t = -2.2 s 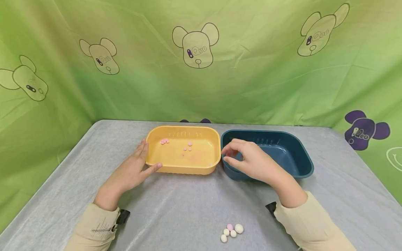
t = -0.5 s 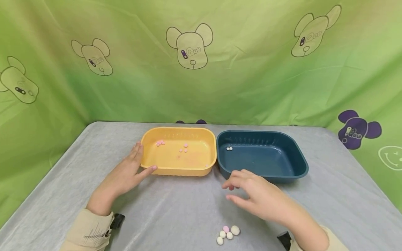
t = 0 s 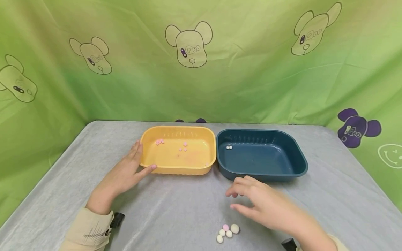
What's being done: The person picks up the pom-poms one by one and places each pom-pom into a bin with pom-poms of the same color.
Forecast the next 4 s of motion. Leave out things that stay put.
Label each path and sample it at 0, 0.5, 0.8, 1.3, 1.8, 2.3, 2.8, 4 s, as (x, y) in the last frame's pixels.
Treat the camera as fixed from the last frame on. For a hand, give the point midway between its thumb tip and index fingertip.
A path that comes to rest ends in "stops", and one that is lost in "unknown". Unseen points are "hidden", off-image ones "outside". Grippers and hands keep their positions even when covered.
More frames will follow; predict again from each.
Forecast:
pink pom-pom: (225, 227) (225, 227) (225, 227) (225, 227) (232, 230) (230, 227) (230, 226) (232, 208)
right hand: (239, 202) (236, 216) (235, 222) (235, 234) (240, 234) (241, 231) (241, 230) (242, 211)

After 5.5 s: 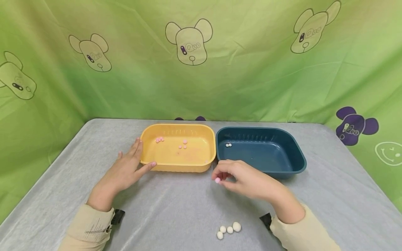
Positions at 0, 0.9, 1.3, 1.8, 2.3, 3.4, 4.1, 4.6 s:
pink pom-pom: (218, 180) (207, 164) (207, 157) (206, 151) (201, 144) (199, 135) (170, 157) (170, 157)
right hand: (227, 183) (216, 167) (215, 160) (213, 153) (209, 147) (209, 137) (209, 136) (213, 132)

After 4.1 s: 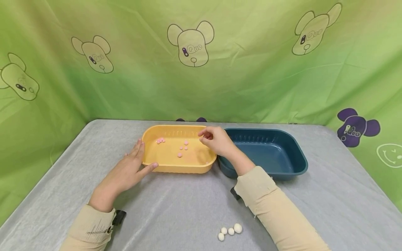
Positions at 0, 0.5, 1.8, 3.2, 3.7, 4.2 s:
right hand: (211, 137) (214, 133) (245, 155) (302, 149) (301, 154) (299, 157)

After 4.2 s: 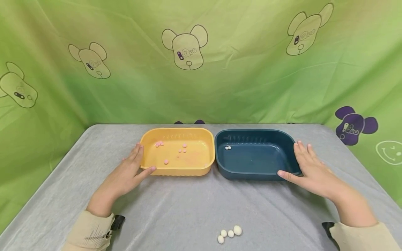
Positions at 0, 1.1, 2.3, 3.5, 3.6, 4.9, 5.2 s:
left hand: (158, 156) (161, 155) (174, 161) (209, 204) (211, 210) (234, 247) (231, 247)

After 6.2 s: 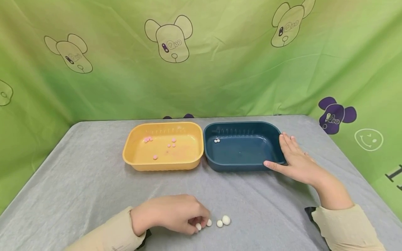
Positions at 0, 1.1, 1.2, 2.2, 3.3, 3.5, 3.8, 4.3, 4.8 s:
white pom-pom: (199, 227) (199, 221) (200, 220) (204, 214) (211, 192) (211, 186) (213, 181) (223, 168) (227, 155)
left hand: (209, 229) (211, 223) (212, 223) (216, 216) (222, 193) (222, 189) (223, 183) (233, 170) (237, 158)

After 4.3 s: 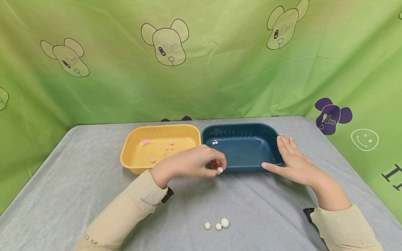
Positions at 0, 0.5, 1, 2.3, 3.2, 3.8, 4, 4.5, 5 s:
white pom-pom: (220, 169) (225, 157) (225, 152) (226, 158) stops
left hand: (231, 171) (234, 159) (236, 154) (236, 144) (232, 152) (234, 161) (236, 165) (240, 180) (243, 197)

